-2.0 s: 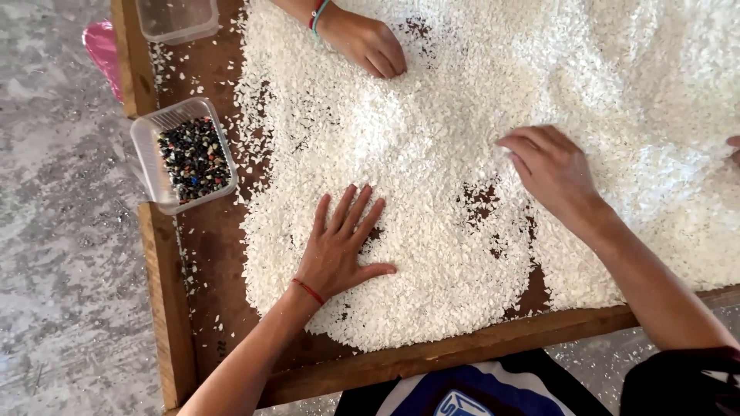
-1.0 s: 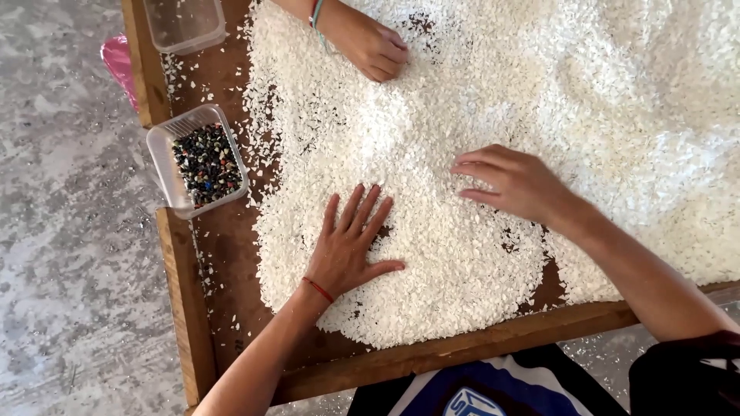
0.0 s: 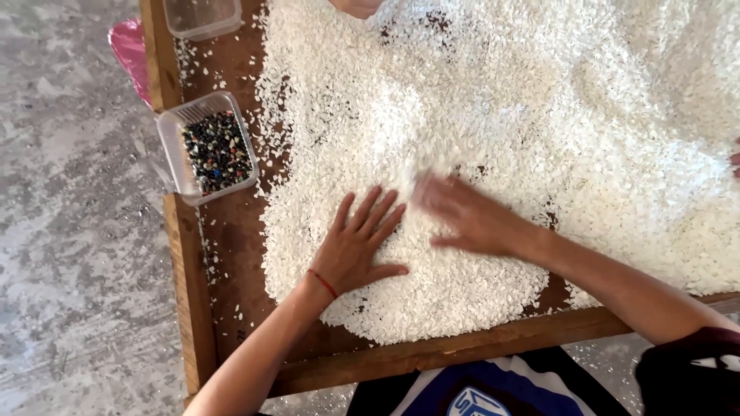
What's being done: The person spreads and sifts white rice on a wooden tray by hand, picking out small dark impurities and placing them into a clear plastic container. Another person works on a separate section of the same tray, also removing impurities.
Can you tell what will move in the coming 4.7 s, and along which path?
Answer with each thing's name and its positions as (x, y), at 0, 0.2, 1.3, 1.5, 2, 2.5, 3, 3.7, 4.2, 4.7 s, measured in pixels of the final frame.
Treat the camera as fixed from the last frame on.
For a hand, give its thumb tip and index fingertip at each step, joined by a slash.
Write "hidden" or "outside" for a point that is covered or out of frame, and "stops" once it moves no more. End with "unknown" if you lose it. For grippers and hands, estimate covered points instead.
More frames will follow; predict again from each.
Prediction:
pile of white rice: (465, 162) (459, 164) (441, 170) (440, 169) (433, 177) stops
left hand: (412, 277)/(404, 207) (402, 281)/(379, 210) (397, 256)/(374, 203) (394, 253)/(375, 198) stops
right hand: (429, 247)/(410, 203) (418, 255)/(407, 200) (417, 228)/(402, 190) (427, 222)/(415, 193) (449, 119)/(450, 104) (452, 113)/(454, 106) (455, 105)/(454, 101) (413, 144)/(412, 137) (211, 144)/(198, 130) (422, 149)/(418, 138)

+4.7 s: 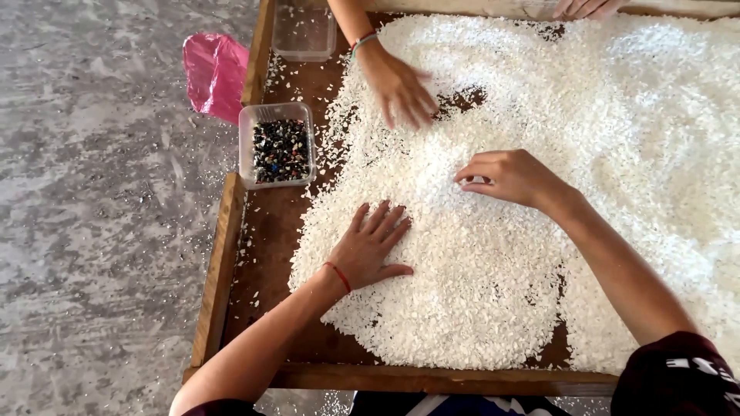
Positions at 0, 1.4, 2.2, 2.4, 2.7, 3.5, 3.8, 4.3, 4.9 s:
pile of white rice: (509, 196) (509, 196) (509, 196) (509, 196) (509, 196) (476, 202) (498, 198) stops
left hand: (413, 276)/(409, 223) (414, 277)/(408, 223) (426, 257)/(417, 212) (423, 271)/(418, 217) (422, 279)/(419, 218) (419, 278)/(417, 225) (396, 225)/(384, 183) (391, 210)/(384, 173) (391, 215)/(370, 172)
right hand: (464, 190)/(461, 180) (473, 188)/(470, 175) (461, 195)/(458, 194) (432, 190)/(428, 188) (385, 179)/(375, 171) (414, 179)/(420, 139) (384, 217)/(403, 172) (398, 267)/(398, 223) (425, 305)/(408, 261)

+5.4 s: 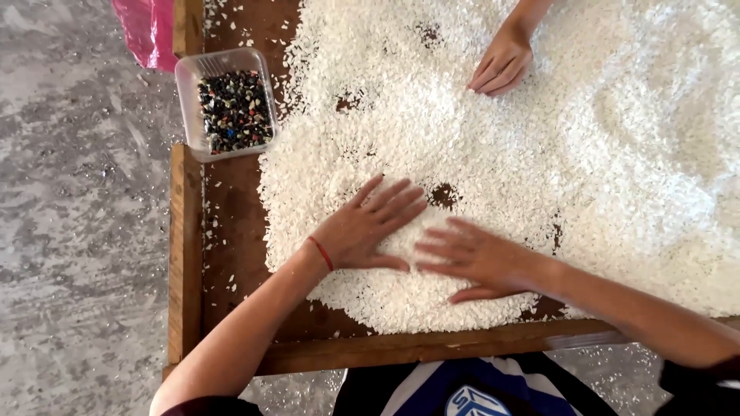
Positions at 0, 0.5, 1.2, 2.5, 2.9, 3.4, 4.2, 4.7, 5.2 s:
left hand: (411, 274)/(429, 204) (347, 320)/(363, 234) (359, 286)/(365, 210) (365, 302)/(371, 224) (386, 290)/(395, 212) (401, 281)/(402, 195) (413, 280)/(427, 206) (467, 181)/(470, 122) (424, 245)/(435, 185)
right hand: (449, 306)/(415, 266) (416, 288)/(411, 218) (475, 267)/(469, 214) (442, 221)/(439, 166) (435, 208)/(427, 153) (448, 251)/(415, 210) (485, 128)/(492, 96) (477, 157)/(465, 125) (501, 125)/(495, 116)

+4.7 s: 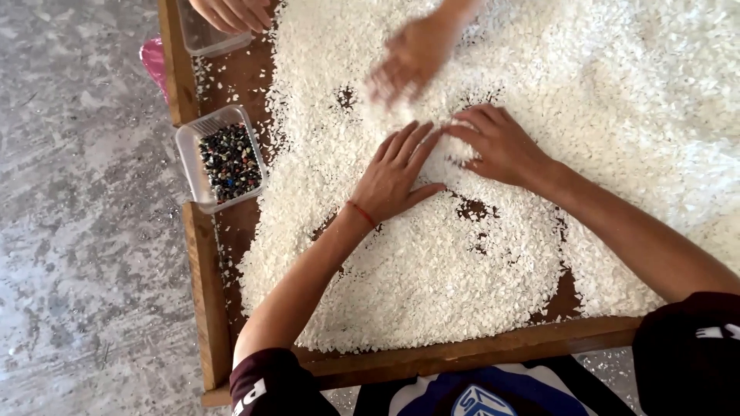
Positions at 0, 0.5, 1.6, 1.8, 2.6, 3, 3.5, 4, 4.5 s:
pile of white rice: (472, 173) (465, 171) (452, 167) (450, 166) (442, 167) (422, 172) (410, 174) (381, 188) (381, 188)
left hand: (450, 190)/(442, 131) (411, 261)/(416, 200) (395, 285)/(400, 220) (392, 285)/(398, 221) (392, 284)/(397, 222) (385, 292)/(385, 268) (380, 287)/(378, 284) (371, 277)/(371, 273) (227, 181)/(219, 182)
right hand: (465, 160)/(445, 131) (473, 129)/(468, 119) (457, 165)/(450, 140) (453, 200)/(444, 183) (458, 196)/(456, 186) (444, 192)/(438, 186) (440, 193)/(433, 186) (431, 195)/(427, 188) (229, 165)/(231, 160)

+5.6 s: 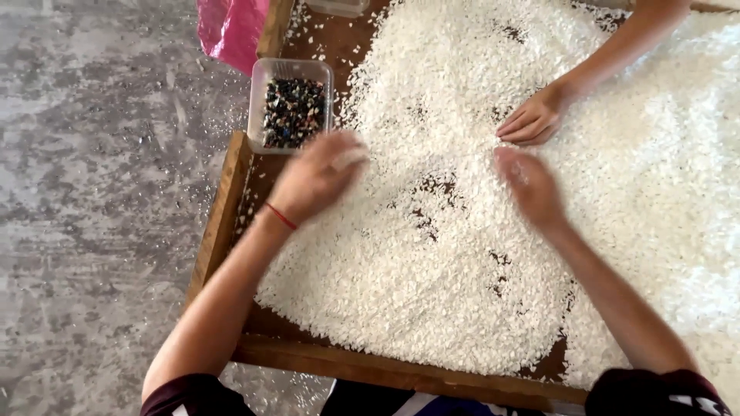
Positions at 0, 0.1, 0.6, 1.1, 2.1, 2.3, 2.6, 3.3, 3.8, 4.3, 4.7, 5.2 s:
pile of white rice: (509, 196) (511, 198) (504, 193) (557, 202) (582, 212) (569, 212) (568, 211) (545, 207) (557, 198) (546, 202) (545, 204) (583, 195)
left hand: (362, 164)/(365, 149) (402, 219)/(406, 180) (399, 242)/(401, 181) (405, 255)/(422, 203) (453, 257)/(472, 197) (439, 227)/(436, 162) (433, 250)/(437, 193) (455, 209)/(446, 148) (428, 178)/(414, 127) (471, 168)/(448, 125) (490, 168)/(456, 121) (424, 305)/(451, 276)
right hand: (496, 165)/(495, 157) (450, 213)/(456, 171) (517, 216)/(537, 176) (526, 258)/(543, 212) (506, 278)/(500, 231) (536, 213)/(556, 169) (474, 203)/(482, 182) (512, 180)/(525, 140) (467, 285)/(445, 240) (468, 258)/(452, 212) (468, 256)/(453, 214) (509, 272)/(486, 216)

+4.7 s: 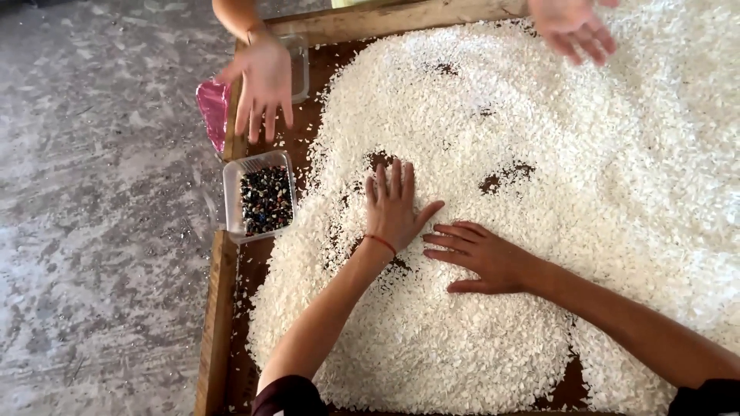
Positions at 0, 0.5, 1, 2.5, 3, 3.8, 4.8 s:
pile of white rice: (499, 229) (520, 222) (532, 231) (514, 225) stops
left hand: (445, 204)/(409, 166) (407, 354)/(421, 321) (432, 340)/(440, 281) (436, 328)/(443, 277) (438, 335)/(442, 277) (438, 334)/(444, 278) (435, 319)/(444, 280)
right hand: (445, 293)/(424, 255) (471, 308)/(447, 253) (467, 350)/(441, 294) (459, 331)/(441, 291) (456, 334)/(440, 290) (456, 316)/(443, 290) (460, 316)/(445, 291)

